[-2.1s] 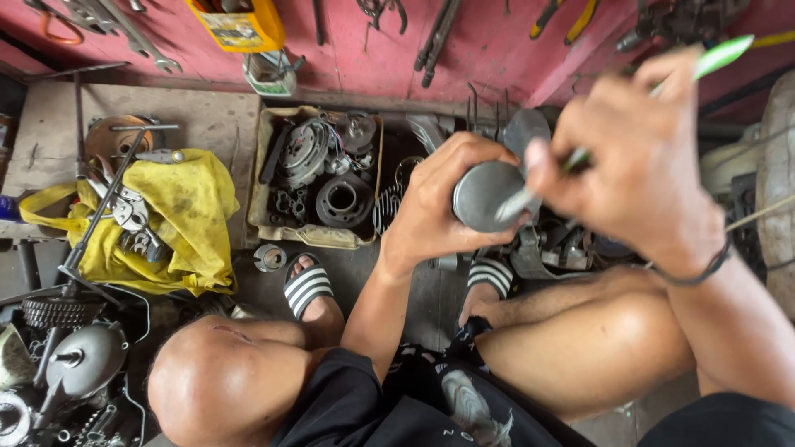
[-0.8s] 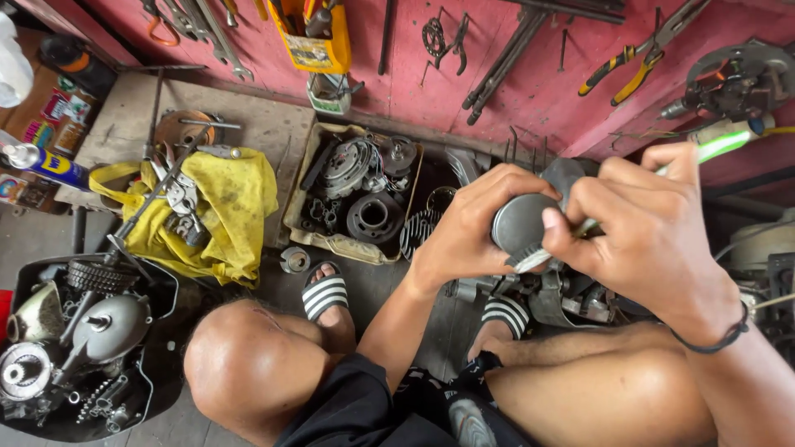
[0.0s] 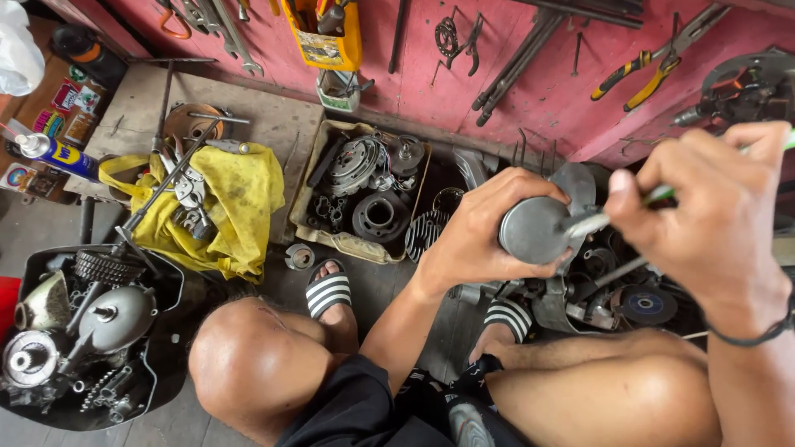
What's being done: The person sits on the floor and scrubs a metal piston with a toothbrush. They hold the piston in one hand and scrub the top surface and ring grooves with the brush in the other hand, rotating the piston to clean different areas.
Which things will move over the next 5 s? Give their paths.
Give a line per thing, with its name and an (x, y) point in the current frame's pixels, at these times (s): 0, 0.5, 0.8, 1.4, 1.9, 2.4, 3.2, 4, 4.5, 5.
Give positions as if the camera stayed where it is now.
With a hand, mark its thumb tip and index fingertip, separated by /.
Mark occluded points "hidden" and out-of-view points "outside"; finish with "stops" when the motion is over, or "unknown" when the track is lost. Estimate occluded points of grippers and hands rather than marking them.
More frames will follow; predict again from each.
green and white toothbrush: (693, 180) (663, 204) (671, 201) (652, 210) (700, 178) (677, 210) (672, 202) (673, 193) (682, 178) (656, 176)
left hand: (570, 259)/(560, 201) (570, 259)/(560, 204) (567, 264)/(559, 201) (570, 256)/(567, 205) (579, 269)/(569, 207) (577, 264)/(575, 206) (577, 271)/(573, 207) (578, 262)/(573, 203) (578, 263)/(571, 199) (557, 251)/(542, 191)
right hand: (615, 170)/(651, 199) (576, 202)/(607, 230) (575, 200)/(614, 231) (563, 208)/(598, 240) (622, 164)/(658, 202) (577, 210)/(607, 236) (591, 192)/(623, 222) (603, 184)/(636, 212) (614, 167)/(650, 202) (567, 179)/(596, 202)

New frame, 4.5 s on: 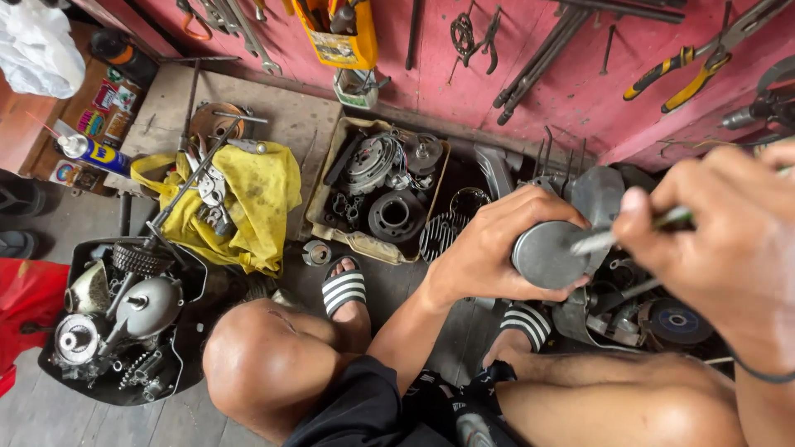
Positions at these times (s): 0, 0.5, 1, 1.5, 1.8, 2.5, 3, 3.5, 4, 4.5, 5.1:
grey metal piston: (550, 255) (523, 246) (523, 259) (543, 267) (558, 262) (564, 254) (558, 274) (571, 277) (572, 272) (562, 273) (558, 271)
green and white toothbrush: (711, 204) (676, 202) (640, 235) (687, 226) (693, 243) (724, 213) (697, 242) outside (731, 242) (707, 251) (731, 225)
left hand: (584, 291)/(579, 222) (558, 279)/(546, 213) (552, 265)/(550, 229) (571, 319)/(571, 232) (592, 297)/(592, 227) (601, 292)/(591, 222) (594, 311)/(581, 241) (611, 309)/(600, 247) (604, 311)/(601, 245) (597, 310)/(593, 245) (597, 309)/(591, 241)
right hand: (630, 187)/(672, 227) (575, 200)/(607, 226) (541, 232)/(582, 268) (579, 227)/(613, 248) (590, 237)/(632, 262) (611, 212)/(647, 238) (582, 239)/(625, 266) (684, 185)/(714, 234) (606, 232)/(644, 261) (584, 245)/(626, 275) (611, 214)/(653, 257)

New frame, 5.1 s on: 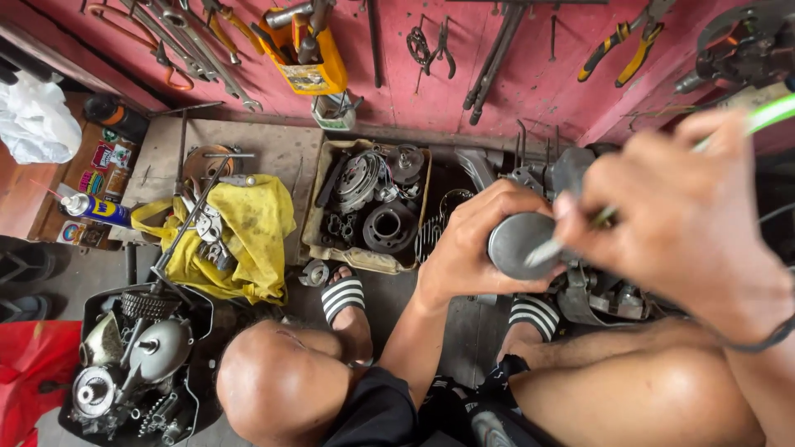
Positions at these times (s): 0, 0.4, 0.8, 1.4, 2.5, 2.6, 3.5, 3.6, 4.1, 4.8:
grey metal piston: (523, 246) (522, 237) (524, 242) (514, 240) (520, 239) (517, 240) (513, 233) (514, 230) (484, 240) (514, 236)
green and white toothbrush: (665, 176) (655, 174) (664, 174) (650, 182) (673, 160) (642, 192) (622, 196) (682, 146) (667, 168) (652, 169)
left hand: (563, 276)/(547, 213) (560, 263)/(544, 204) (561, 273)/(546, 209) (551, 268)/(537, 208) (560, 264)/(544, 205) (551, 272)/(541, 209) (544, 256)/(533, 201) (557, 250)/(537, 200) (533, 262)/(513, 208) (553, 263)/(536, 206)
right hand: (559, 185)/(605, 218) (552, 186)/(589, 209) (570, 173)/(610, 203) (555, 187)/(593, 206) (582, 159)/(630, 193) (536, 208)/(577, 232) (534, 201)/(573, 221) (589, 147)/(631, 181) (577, 172)/(620, 202) (551, 179)/(587, 200)

